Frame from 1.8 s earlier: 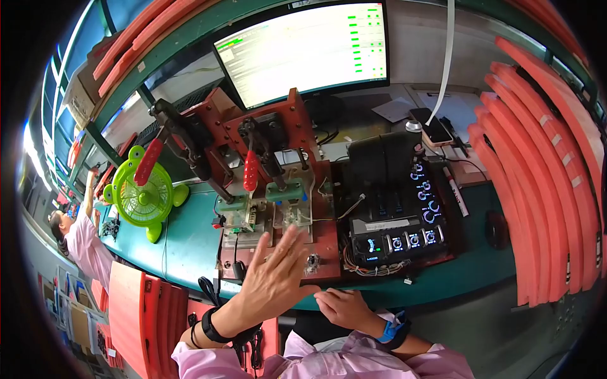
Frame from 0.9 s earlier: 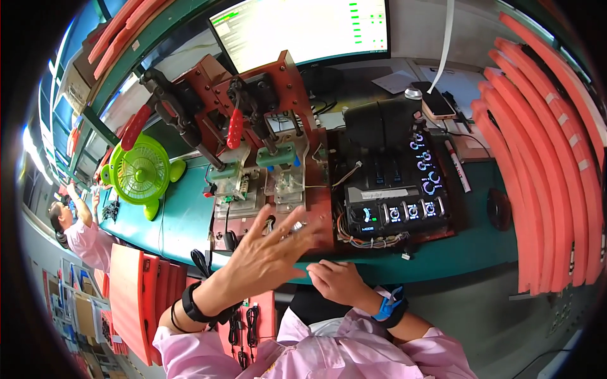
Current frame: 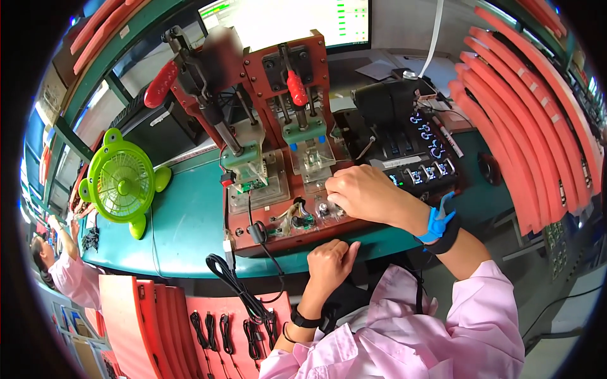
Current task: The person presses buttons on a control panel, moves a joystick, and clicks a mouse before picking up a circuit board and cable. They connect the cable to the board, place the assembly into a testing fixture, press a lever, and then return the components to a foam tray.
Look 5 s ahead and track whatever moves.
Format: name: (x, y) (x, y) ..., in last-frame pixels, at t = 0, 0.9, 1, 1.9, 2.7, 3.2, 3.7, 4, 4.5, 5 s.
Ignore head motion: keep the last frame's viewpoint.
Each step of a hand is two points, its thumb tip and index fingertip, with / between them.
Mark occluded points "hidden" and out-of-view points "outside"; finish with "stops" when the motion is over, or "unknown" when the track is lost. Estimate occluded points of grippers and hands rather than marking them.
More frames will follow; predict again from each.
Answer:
left hand: (358, 243)/(341, 257) (357, 244)/(340, 259) (358, 243)/(341, 258) (368, 235)/(355, 247) (368, 240)/(354, 253) (362, 243)/(347, 255) unknown
right hand: (338, 194)/(339, 191) (337, 202)/(339, 194) (333, 205)/(337, 197) (401, 177)/(400, 166) (402, 180)/(401, 175) (425, 166)/(423, 160) (440, 169)/(442, 161) (445, 159)/(444, 149) (436, 148)/(438, 141) (435, 148)/(433, 146)

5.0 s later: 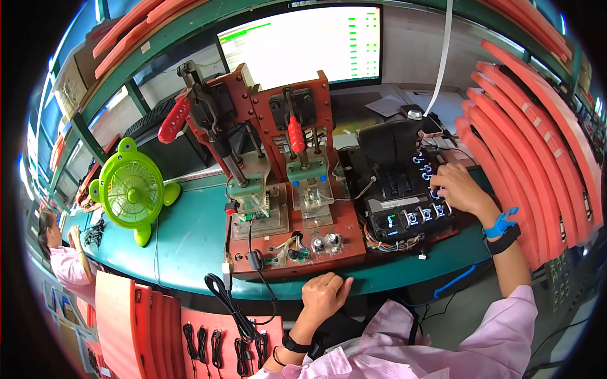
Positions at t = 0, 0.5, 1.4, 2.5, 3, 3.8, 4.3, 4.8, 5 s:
black throttle joystick: (389, 142) (389, 142) (389, 142) (389, 142) (379, 135) (376, 137) (377, 139) (397, 174) (396, 142)
right hand: (438, 192)/(436, 190) (437, 177)/(442, 180) (428, 171)/(426, 164) (428, 148)/(427, 141) (349, 125)/(361, 119) (344, 123)/(363, 127) (345, 124)/(363, 128) (392, 185)/(384, 152) (387, 160)/(373, 130)

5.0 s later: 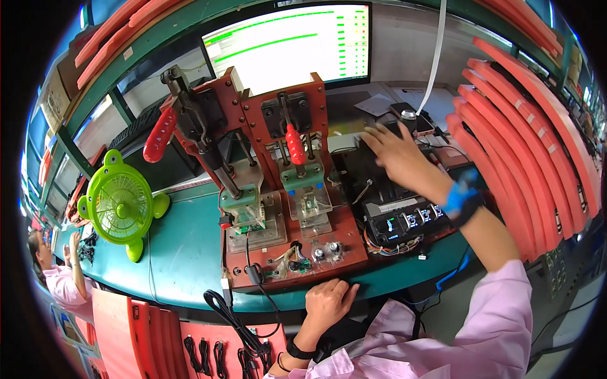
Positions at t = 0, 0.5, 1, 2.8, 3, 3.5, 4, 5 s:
black throttle joystick: (389, 144) (376, 147) (381, 142) (374, 136) (375, 136) (384, 144) stops
right hand: (380, 162)/(365, 132) (392, 179)/(391, 136) (366, 152)/(365, 128) (330, 133)/(344, 128) (328, 129)/(341, 130) (415, 124)/(417, 121) (472, 199)/(478, 190) (478, 200)/(482, 189)

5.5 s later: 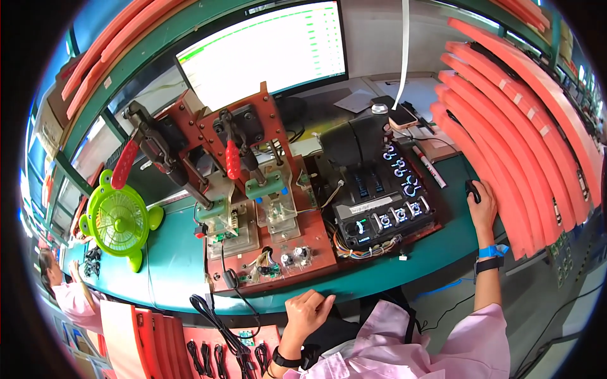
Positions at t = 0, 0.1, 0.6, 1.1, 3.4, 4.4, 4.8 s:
right hand: (474, 194)/(476, 183) (474, 194)/(476, 183) (475, 196)/(478, 184) (471, 193)/(474, 180) (475, 190)/(478, 179) (320, 295)/(314, 287) (293, 316)/(279, 301)

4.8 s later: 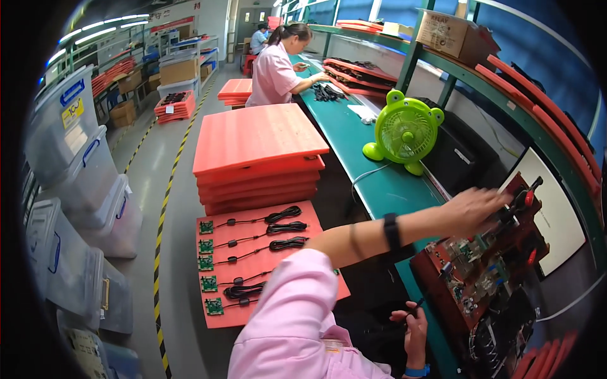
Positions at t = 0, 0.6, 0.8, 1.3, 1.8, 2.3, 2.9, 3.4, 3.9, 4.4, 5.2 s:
green circuit board with black cable: (465, 252) (467, 241) (472, 243) (473, 243) (422, 252) (365, 241) (319, 248) (318, 252) stops
red-handled clamp lever: (527, 198) (534, 146) (541, 159) stops
left hand: (493, 231)/(508, 200) (541, 149)/(526, 153) (490, 176)/(475, 173) (457, 245)/(470, 241) (393, 258)/(413, 231) (288, 322)/(291, 322) (237, 280)/(230, 272) (232, 281)/(233, 267) (251, 287)/(251, 276) (211, 275)/(202, 281) (214, 255)/(209, 250)
right hand: (406, 314)/(408, 300) (395, 331)/(400, 310) (399, 331)/(406, 309) (422, 330)/(435, 302) (370, 338)/(359, 332) (332, 249)/(319, 251) (307, 259)/(307, 260) (320, 263)/(323, 251) (328, 259)/(331, 248) (347, 283)/(348, 277) (374, 333)/(378, 328)

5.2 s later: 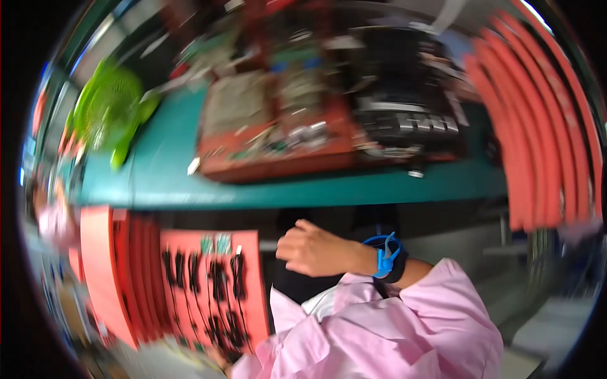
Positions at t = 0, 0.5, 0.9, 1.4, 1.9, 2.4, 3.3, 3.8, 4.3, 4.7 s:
green circuit board with black cable: hidden hidden hidden hidden hidden hidden (280, 324) (271, 229) (237, 233) (243, 200)
left hand: (212, 327)/(208, 329) (194, 256)/(198, 257) (389, 202)/(377, 201) (384, 202)/(372, 200) (386, 205)/(375, 197) (385, 196)/(372, 191) (270, 292)/(326, 275) (273, 226)/(271, 194) (242, 227)/(210, 194) (246, 236)/(219, 193)
right hand: (298, 260)/(295, 251) (495, 193)/(500, 181) unknown

